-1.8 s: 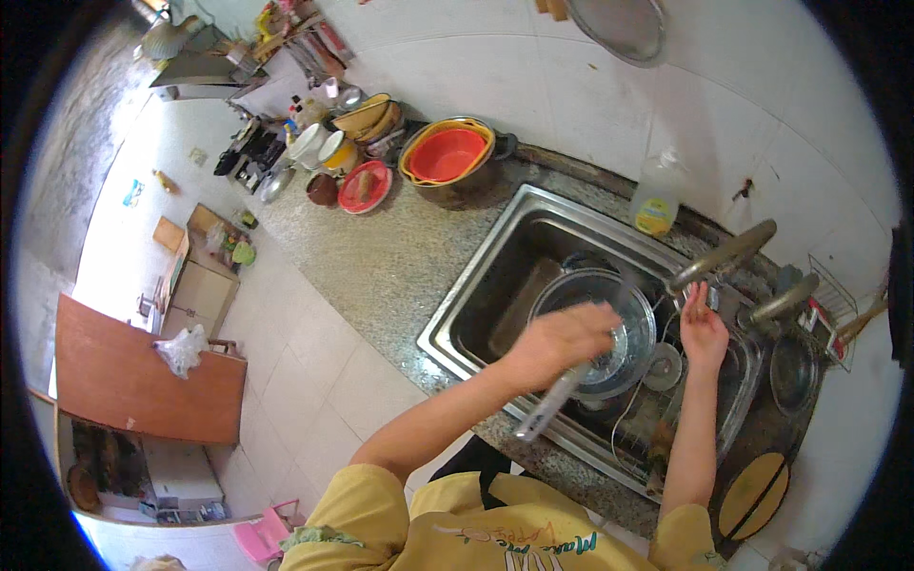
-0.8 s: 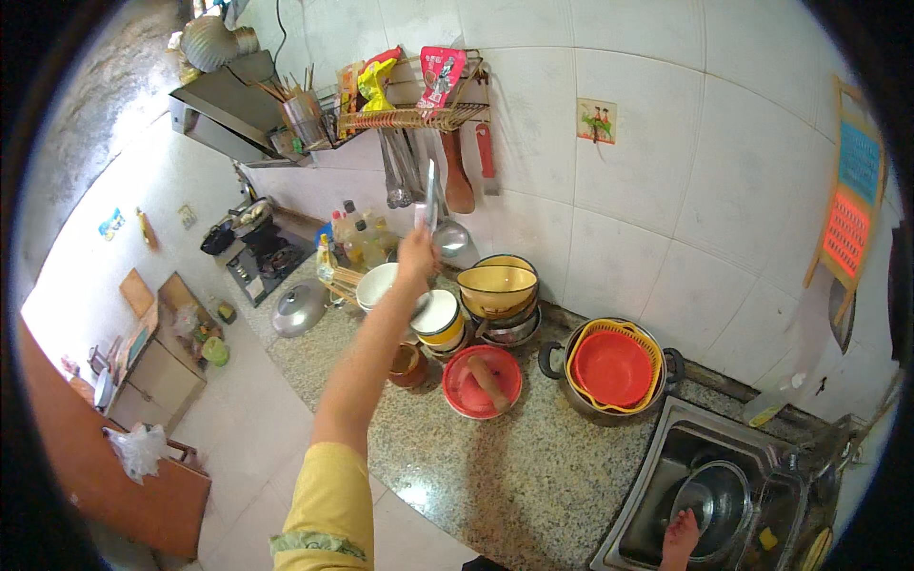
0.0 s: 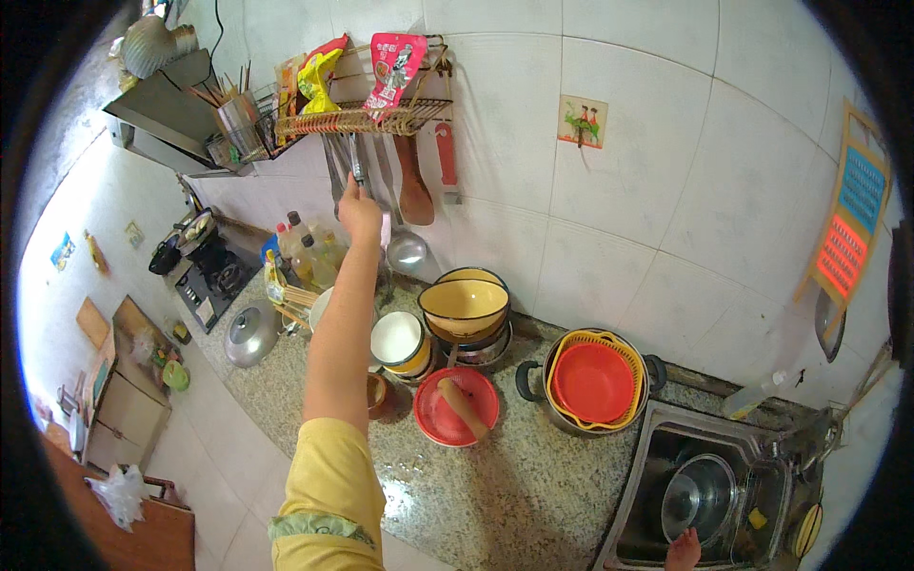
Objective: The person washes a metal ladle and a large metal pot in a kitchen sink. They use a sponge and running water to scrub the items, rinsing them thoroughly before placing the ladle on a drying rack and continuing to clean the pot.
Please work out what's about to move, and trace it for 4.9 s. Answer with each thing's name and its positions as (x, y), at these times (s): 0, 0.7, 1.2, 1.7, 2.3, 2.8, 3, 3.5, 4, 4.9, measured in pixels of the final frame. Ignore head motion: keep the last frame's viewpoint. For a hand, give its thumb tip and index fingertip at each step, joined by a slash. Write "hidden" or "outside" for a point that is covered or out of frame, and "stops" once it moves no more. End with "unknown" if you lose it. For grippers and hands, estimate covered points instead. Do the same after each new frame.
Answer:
steel wool scrubber: hidden hidden (693, 505) (669, 504) (667, 526) (658, 539) (660, 540) (664, 540) (662, 540) (707, 517)
left hand: (363, 191)/(353, 176) (388, 227)/(372, 208) (657, 503)/(674, 491) (665, 530)/(675, 513) (658, 543)/(667, 531) (650, 543)/(656, 536) (690, 487)/(693, 488) (661, 545)/(653, 545) (659, 541)/(655, 542) (709, 521)/(706, 520)
right hand: (690, 527)/(690, 519) (697, 558)/(698, 550) (723, 541)/(721, 535) (691, 554)/(704, 546) (691, 555)/(701, 549) (687, 555)/(701, 548) (688, 556)/(700, 550) (688, 556)/(692, 549) (728, 522)/(724, 524) (724, 518)/(723, 519)

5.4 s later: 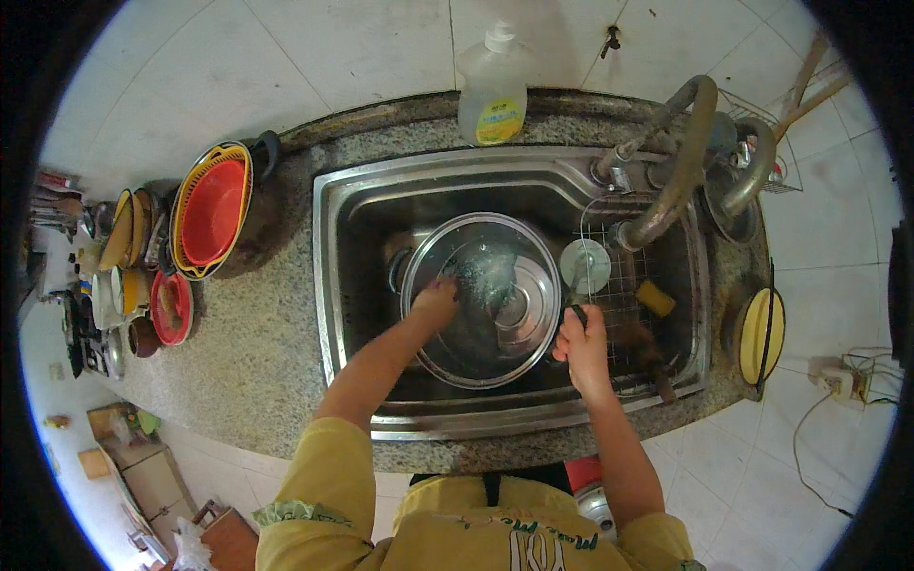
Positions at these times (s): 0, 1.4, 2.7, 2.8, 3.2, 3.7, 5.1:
large metal pot with black handles: (481, 300) (474, 299) (462, 297) (464, 296) (467, 297) (469, 297) (463, 302)
steel wool scrubber: (454, 285) (505, 347) (443, 272) (445, 260) (512, 288) (501, 347) (478, 367)
left hand: (446, 315)/(458, 304) (497, 357)/(513, 345) (438, 312)/(447, 294) (432, 297)/(443, 278) (518, 293)/(526, 287) (513, 347)/(514, 347) (480, 382)/(495, 364)
right hand: (567, 310)/(571, 307) (555, 303)/(560, 299) (536, 290)/(544, 286) (536, 290)/(544, 286) (545, 291)/(551, 292) (544, 294)/(551, 291) (541, 299)/(548, 294)

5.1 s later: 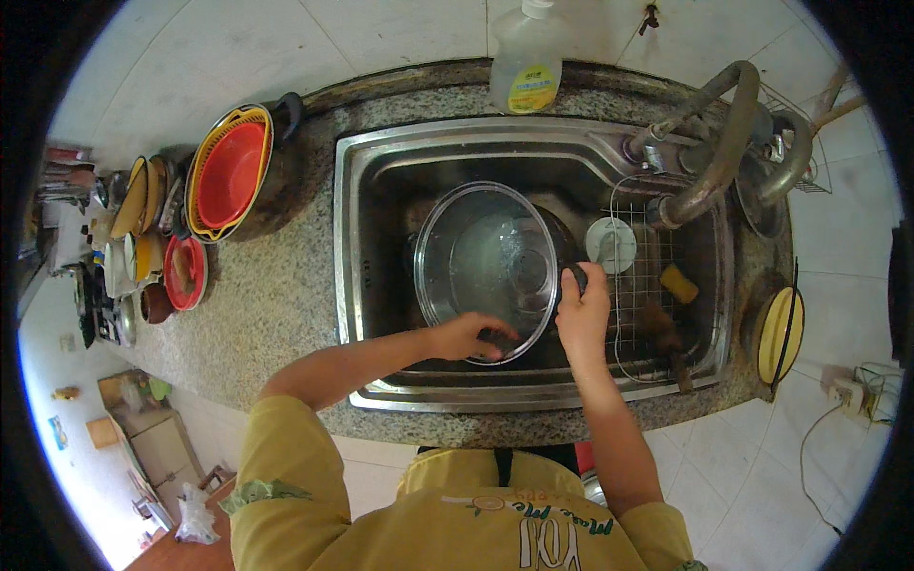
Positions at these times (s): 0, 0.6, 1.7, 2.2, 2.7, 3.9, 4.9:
steel wool scrubber: (497, 340) (468, 241) (509, 331) (495, 319) (502, 289) (531, 240) (500, 301)
left hand: (498, 356)/(515, 339) (454, 269)/(463, 261) (495, 353)/(505, 334) (483, 326)/(501, 315) (507, 306)/(496, 291) (551, 234)/(537, 224) (491, 321)/(494, 312)

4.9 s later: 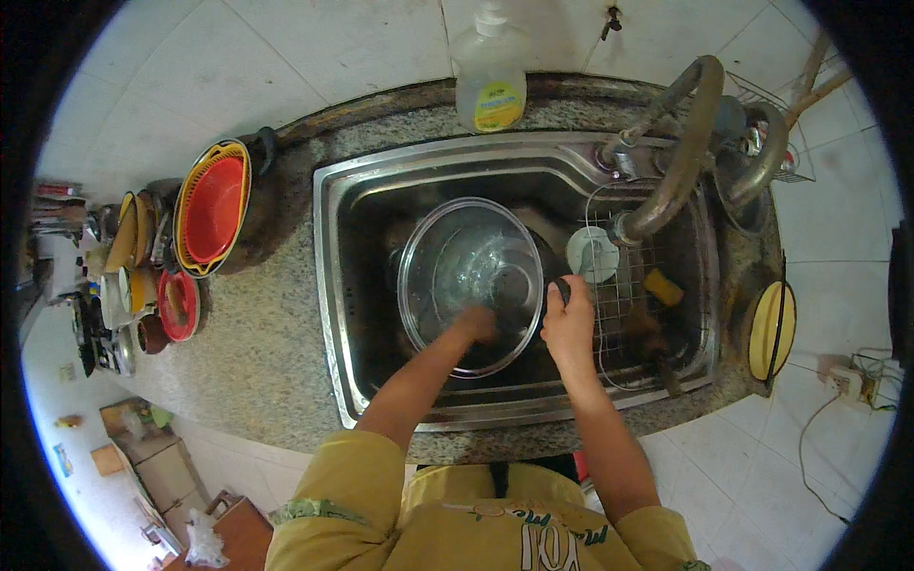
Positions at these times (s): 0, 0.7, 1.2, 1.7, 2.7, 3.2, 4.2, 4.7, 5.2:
steel wool scrubber: (488, 317) (499, 280) (536, 309) (487, 281) (526, 308) (468, 343) (478, 228) (512, 240) (530, 301)
left hand: (481, 337)/(483, 328) (508, 311)/(510, 281) (547, 325)/(553, 308) (488, 306)/(488, 268) (536, 301)/(549, 303) (464, 357)/(470, 346) (474, 242)/(473, 225) (528, 248)/(516, 235) (535, 316)/(544, 296)

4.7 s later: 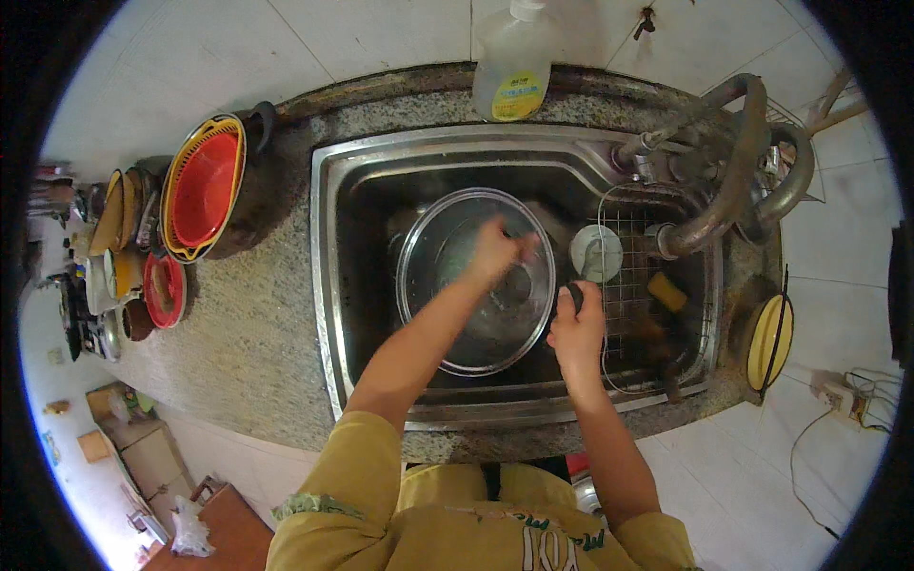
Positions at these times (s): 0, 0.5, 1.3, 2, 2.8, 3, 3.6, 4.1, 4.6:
large metal pot with black handles: (477, 281) (473, 281) (480, 283) (477, 282) (471, 283) (474, 280) (471, 280) (473, 280) (465, 296)
steel wool scrubber: (514, 234) (529, 297) (432, 319) (446, 243) (471, 180) (411, 227) (464, 297) (482, 341) (417, 339)
left hand: (531, 243)/(517, 229) (534, 313)/(544, 292) (450, 328)/(432, 310) (452, 273)/(459, 264) (490, 197)/(476, 175) (415, 261)/(420, 243) (475, 313)/(466, 302) (491, 359)/(489, 344) (433, 361)/(421, 342)
right hand: (563, 291)/(567, 288) (556, 283)/(566, 277) (564, 291)/(574, 284) (561, 291)/(567, 283) (549, 288)/(558, 281) (548, 290)/(555, 283) (547, 292)/(552, 289) (551, 290)/(559, 284) (501, 295)/(508, 298)

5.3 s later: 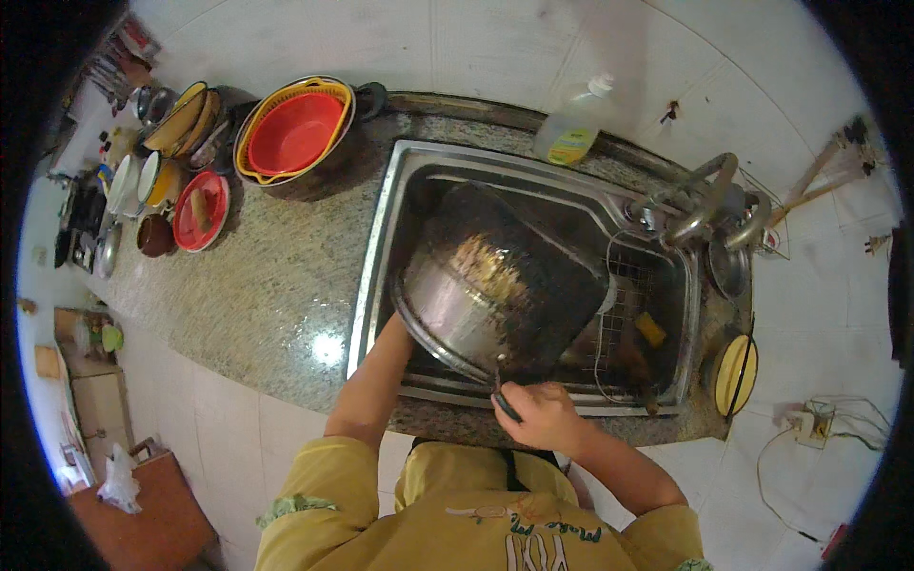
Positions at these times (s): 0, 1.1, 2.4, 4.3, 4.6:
large metal pot with black handles: (500, 283) (527, 279) (524, 286) stops
steel wool scrubber: hidden (455, 263) (565, 287) (549, 288) (492, 262)
left hand: (442, 268)/(459, 261) (465, 275)/(452, 250) (566, 291)/(561, 268) (556, 275)/(567, 289) (478, 295)/(487, 279)
right hand: (497, 404)/(506, 395) (610, 261)/(614, 256) (604, 290)/(604, 284) (588, 308)/(582, 300) (593, 304)/(588, 298)

